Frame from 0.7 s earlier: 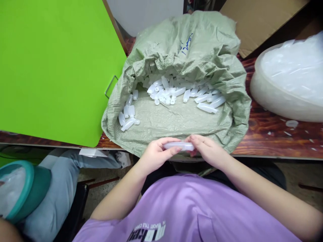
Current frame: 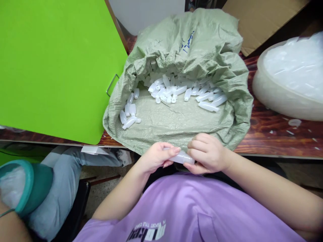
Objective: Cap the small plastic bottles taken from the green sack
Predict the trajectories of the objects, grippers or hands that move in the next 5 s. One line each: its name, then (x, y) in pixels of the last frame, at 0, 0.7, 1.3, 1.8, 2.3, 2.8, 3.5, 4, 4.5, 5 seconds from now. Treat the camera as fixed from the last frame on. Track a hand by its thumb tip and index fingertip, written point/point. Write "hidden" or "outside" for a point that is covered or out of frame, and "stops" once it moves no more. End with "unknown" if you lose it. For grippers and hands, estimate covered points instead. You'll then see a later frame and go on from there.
small white plastic bottle: (181, 157) (171, 170) hidden hidden hidden hidden hidden hidden hidden hidden
small translucent bottle cap: (192, 161) (179, 171) hidden hidden hidden hidden hidden hidden hidden hidden
bunch of small white plastic bottles: (128, 116) (128, 116) (127, 113) (128, 111) (131, 106) (134, 102) (179, 122) (179, 128) (179, 130) (169, 130)
small translucent bottle cap: hidden hidden (175, 111) (191, 132) (190, 133) (193, 132) (198, 129) (197, 132) (196, 132) (186, 134)
left hand: (180, 149)/(170, 160) (172, 163)/(166, 175) (131, 122)/(127, 118) (127, 114)/(124, 114) unknown
right hand: (184, 163)/(190, 157) (177, 116)/(179, 118) (174, 113)/(175, 110) (189, 135)/(186, 127) (189, 137)/(185, 130) (190, 136)/(187, 128) (198, 133)/(197, 127) (198, 138)/(194, 131) (198, 135)/(193, 134) (184, 138)/(186, 135)

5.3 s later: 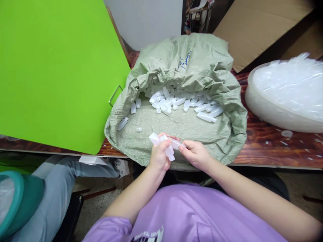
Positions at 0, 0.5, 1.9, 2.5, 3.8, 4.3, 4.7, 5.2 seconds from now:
bunch of small white plastic bottles: (165, 144) (154, 141) (172, 144) (172, 144) (164, 149) (165, 139) (162, 134) (161, 133)
small translucent bottle cap: (181, 146) (170, 141) hidden hidden hidden hidden hidden hidden
small translucent bottle cap: hidden (171, 108) (190, 139) (189, 139) (176, 141) hidden hidden hidden
small translucent bottle cap: hidden hidden hidden hidden hidden hidden (173, 124) (175, 132)
left hand: (172, 141)/(167, 137) (157, 134)/(153, 133) (175, 135)/(175, 139) (175, 136)/(175, 139) (170, 139)/(170, 143) (158, 131)/(161, 132) (156, 128)/(159, 128) (158, 127)/(163, 129)
right hand: (178, 147)/(185, 155) (170, 113)/(170, 109) (187, 134)/(191, 145) (188, 141)/(187, 141) (173, 138)/(184, 145) (175, 108)/(173, 106) (170, 127)/(169, 124) (165, 144)/(168, 141)

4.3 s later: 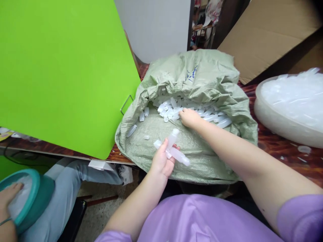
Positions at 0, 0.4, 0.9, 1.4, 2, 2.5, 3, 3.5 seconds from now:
bunch of small white plastic bottles: (173, 148) (170, 143) (169, 141) (171, 142) (175, 146) (176, 147) (178, 148) (177, 150)
small translucent bottle cap: hidden (182, 133) (183, 142) (185, 151) (193, 138) (188, 149) (188, 155) (188, 159)
right hand: (183, 117)/(181, 115) (179, 136)/(178, 133) (173, 153)/(176, 150) (180, 153)/(182, 153) (191, 141)/(187, 134) (188, 153)/(184, 147) (188, 150)/(186, 155) (187, 157)/(185, 162)

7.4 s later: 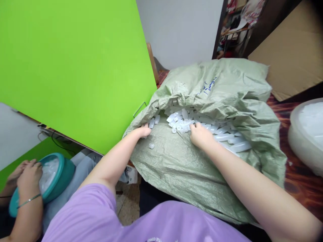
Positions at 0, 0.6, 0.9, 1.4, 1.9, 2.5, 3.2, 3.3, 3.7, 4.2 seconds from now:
bunch of small white plastic bottles: (153, 122) (153, 122) (151, 121) (158, 116) (158, 115) (154, 125) (149, 136) (149, 137) (148, 136) (150, 133)
small translucent bottle cap: hidden (192, 133) (192, 151) (190, 154) (189, 154) (190, 154) (190, 155) (191, 155) (191, 155) (191, 149)
left hand: (151, 133)/(150, 123) (144, 139)/(146, 130) (151, 118)/(146, 116) (161, 120)/(156, 115) (161, 118)/(157, 118) (158, 130)/(154, 122) (143, 145)/(151, 129) (142, 146)/(151, 130) (143, 141)/(150, 130) (148, 137)/(151, 128)
right hand: (194, 132)/(193, 129) (193, 135)/(191, 132) (192, 154)/(189, 152) (188, 156)/(186, 154) (188, 156)/(186, 155) (188, 156)/(186, 155) (188, 157)/(186, 156) (188, 157)/(187, 156) (188, 157)/(186, 156) (189, 151)/(186, 146)

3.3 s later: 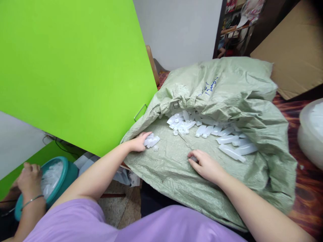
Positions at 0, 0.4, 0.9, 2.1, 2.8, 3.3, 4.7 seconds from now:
bunch of small white plastic bottles: (149, 140) (149, 138) (151, 135) (198, 185) (195, 184) (186, 184) (199, 221)
small translucent bottle cap: (193, 158) (193, 158) (193, 152) (219, 199) (213, 190) (198, 181) hidden
left hand: (143, 149)/(151, 133) (144, 144)/(151, 132) (149, 140)/(152, 131) (199, 204)/(202, 186) (195, 193)/(198, 179) (184, 187)/(187, 176) (199, 231)/(201, 214)
right hand: (190, 160)/(189, 159) (190, 160)/(189, 159) (191, 154)/(187, 149) (221, 207)/(210, 196) (210, 193)/(209, 189) (197, 179)/(197, 179) (214, 189)/(216, 185)

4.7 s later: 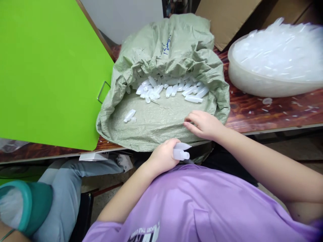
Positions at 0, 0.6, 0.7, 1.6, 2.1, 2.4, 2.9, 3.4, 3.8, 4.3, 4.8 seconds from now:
bunch of small white plastic bottles: (181, 151) (155, 168) (150, 169) (155, 137) (155, 134) (158, 134) (163, 138) (161, 144) (154, 152) (168, 160) (157, 143)
small translucent bottle cap: (134, 120) (134, 120) (134, 120) (169, 130) (174, 135) (177, 137) (177, 131) (173, 139) hidden hidden hidden
small translucent bottle cap: hidden hidden hidden hidden hidden hidden hidden hidden hidden (151, 99) (163, 108)
left hand: (182, 156)/(181, 146) (163, 184)/(161, 166) (158, 186)/(156, 169) (162, 142)/(155, 133) (164, 143)/(162, 137) (166, 145)/(164, 137) (171, 141)/(164, 134) (171, 146)/(164, 139) (160, 149)/(157, 148) (175, 168)/(171, 156) (169, 149)/(169, 151)
right hand: (185, 124)/(186, 123) (144, 127)/(143, 120) (137, 123)/(140, 117) (171, 135)/(163, 131) (177, 139)/(169, 137) (176, 140)/(172, 139) (177, 131)/(177, 132) (171, 135)/(178, 139) (156, 133)/(167, 142) (151, 103)/(152, 99) (159, 112)/(158, 107)

